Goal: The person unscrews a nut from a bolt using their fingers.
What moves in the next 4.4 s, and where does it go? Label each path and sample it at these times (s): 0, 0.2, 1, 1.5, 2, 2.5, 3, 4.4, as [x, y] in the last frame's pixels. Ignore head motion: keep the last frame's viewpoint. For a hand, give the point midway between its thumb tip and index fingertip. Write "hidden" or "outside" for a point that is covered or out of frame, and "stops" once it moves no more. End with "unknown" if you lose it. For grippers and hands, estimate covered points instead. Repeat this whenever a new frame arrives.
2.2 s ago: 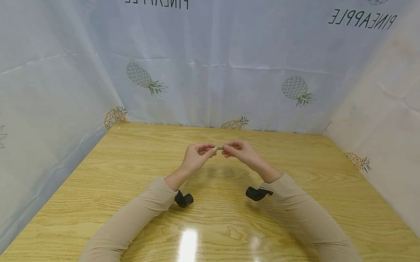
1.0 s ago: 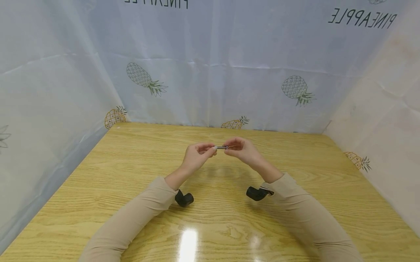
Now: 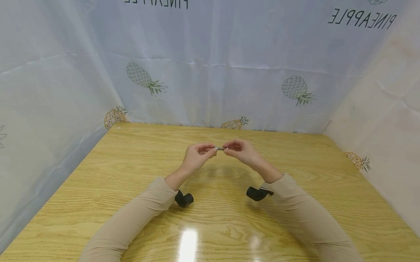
silver metal bolt: [220, 149] [220, 149] [221, 149] [221, 150] [219, 149] [220, 151] [219, 153] [212, 160]
small silver nut: [227, 148] [228, 148] [228, 149] [228, 149] [230, 149] [229, 151] [232, 153] [236, 160]
left hand: [215, 149] [216, 150] [216, 149] [216, 149] [214, 149] [215, 151] [214, 153] [209, 160]
right hand: [223, 150] [224, 150] [224, 150] [224, 150] [227, 151] [227, 152] [230, 154] [235, 162]

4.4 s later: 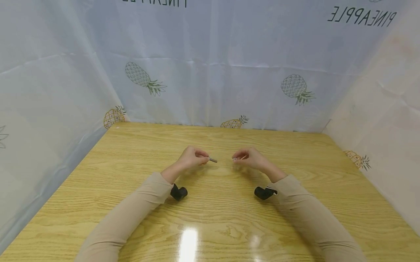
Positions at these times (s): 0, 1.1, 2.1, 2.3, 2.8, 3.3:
left hand: [209, 159] [205, 164] [206, 168] stops

